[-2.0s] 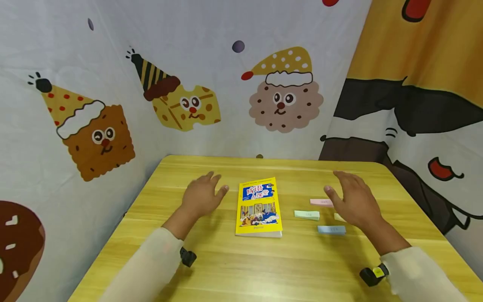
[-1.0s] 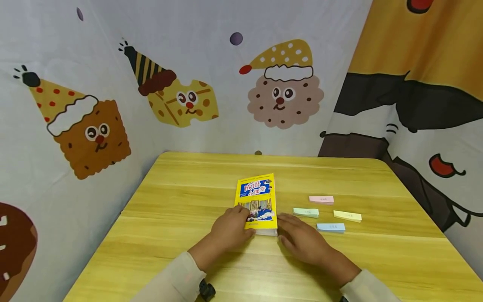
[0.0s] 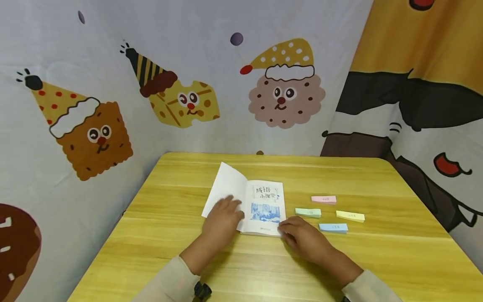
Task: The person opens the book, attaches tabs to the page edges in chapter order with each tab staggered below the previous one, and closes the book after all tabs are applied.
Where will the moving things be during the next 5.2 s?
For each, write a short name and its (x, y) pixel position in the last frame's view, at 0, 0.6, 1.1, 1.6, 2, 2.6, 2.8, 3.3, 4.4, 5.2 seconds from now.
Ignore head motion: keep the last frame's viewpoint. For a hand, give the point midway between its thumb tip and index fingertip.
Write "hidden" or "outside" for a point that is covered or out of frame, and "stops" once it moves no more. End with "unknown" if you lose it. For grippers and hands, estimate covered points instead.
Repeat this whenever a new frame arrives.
left hand: (238, 216) (252, 229) (242, 204) (240, 216) (255, 230) (252, 221) (248, 207) (238, 205) (249, 213) (243, 215)

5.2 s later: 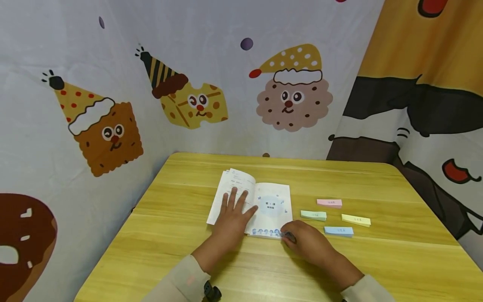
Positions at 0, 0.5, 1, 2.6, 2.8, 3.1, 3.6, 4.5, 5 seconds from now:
pink sticky tab: (329, 202) (329, 202) (329, 202) (320, 202) (320, 202) (319, 202) (319, 202) (320, 201) (309, 194)
left hand: (249, 215) (260, 230) (260, 231) unknown
right hand: (283, 238) (284, 238) (295, 219) (323, 203) (322, 203) (321, 203) (321, 203) (325, 196) (310, 194)

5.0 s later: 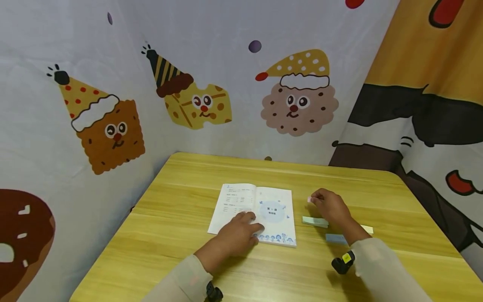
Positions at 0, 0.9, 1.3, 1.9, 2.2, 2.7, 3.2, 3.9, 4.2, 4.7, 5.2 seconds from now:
pink sticky tab: (312, 200) (294, 192) (291, 192) (289, 192) (288, 192) (288, 191) (287, 191) (286, 192) (285, 192) (294, 193) (287, 183)
right hand: (314, 200) (298, 193) (295, 192) (292, 193) (292, 192) (292, 193) (292, 193) (290, 194) (289, 196) (304, 194) (304, 242)

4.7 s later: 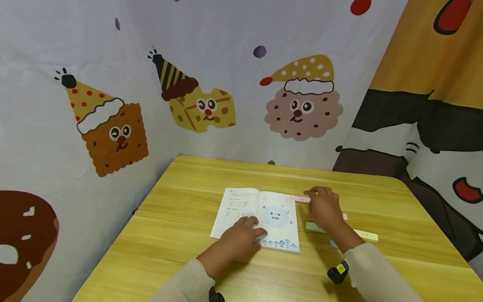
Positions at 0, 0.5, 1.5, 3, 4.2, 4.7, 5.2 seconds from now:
pink sticky tab: (300, 199) (230, 187) stops
left hand: (265, 241) (266, 240) (260, 218) (263, 238) (258, 236) (267, 241) (263, 233)
right hand: (308, 199) (308, 249) (286, 242) (293, 236) (292, 248) (291, 239) (291, 236)

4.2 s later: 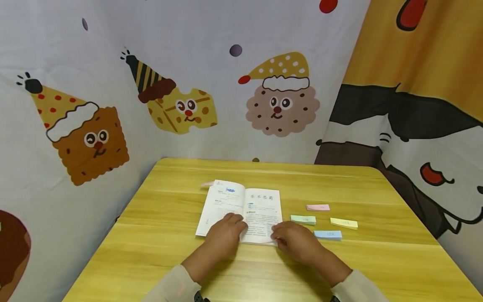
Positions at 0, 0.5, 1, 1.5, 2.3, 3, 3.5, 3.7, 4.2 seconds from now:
left hand: (243, 232) (252, 237) (248, 229) (241, 211) (243, 228) (250, 232) (234, 209) (230, 209) (249, 233)
right hand: (277, 241) (276, 233) (275, 230) (273, 242) (276, 240) (276, 226) (273, 241) (274, 241) (276, 238)

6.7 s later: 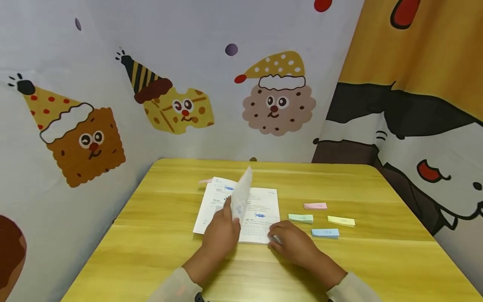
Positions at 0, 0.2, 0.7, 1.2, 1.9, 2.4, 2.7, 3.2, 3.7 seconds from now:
left hand: (236, 209) (230, 208) (242, 227) (249, 234) (227, 206) (244, 230) (250, 236) (241, 218) (229, 208)
right hand: (272, 242) (270, 242) (273, 240) (275, 231) (272, 242) (274, 239) (273, 235) (270, 241) (273, 240)

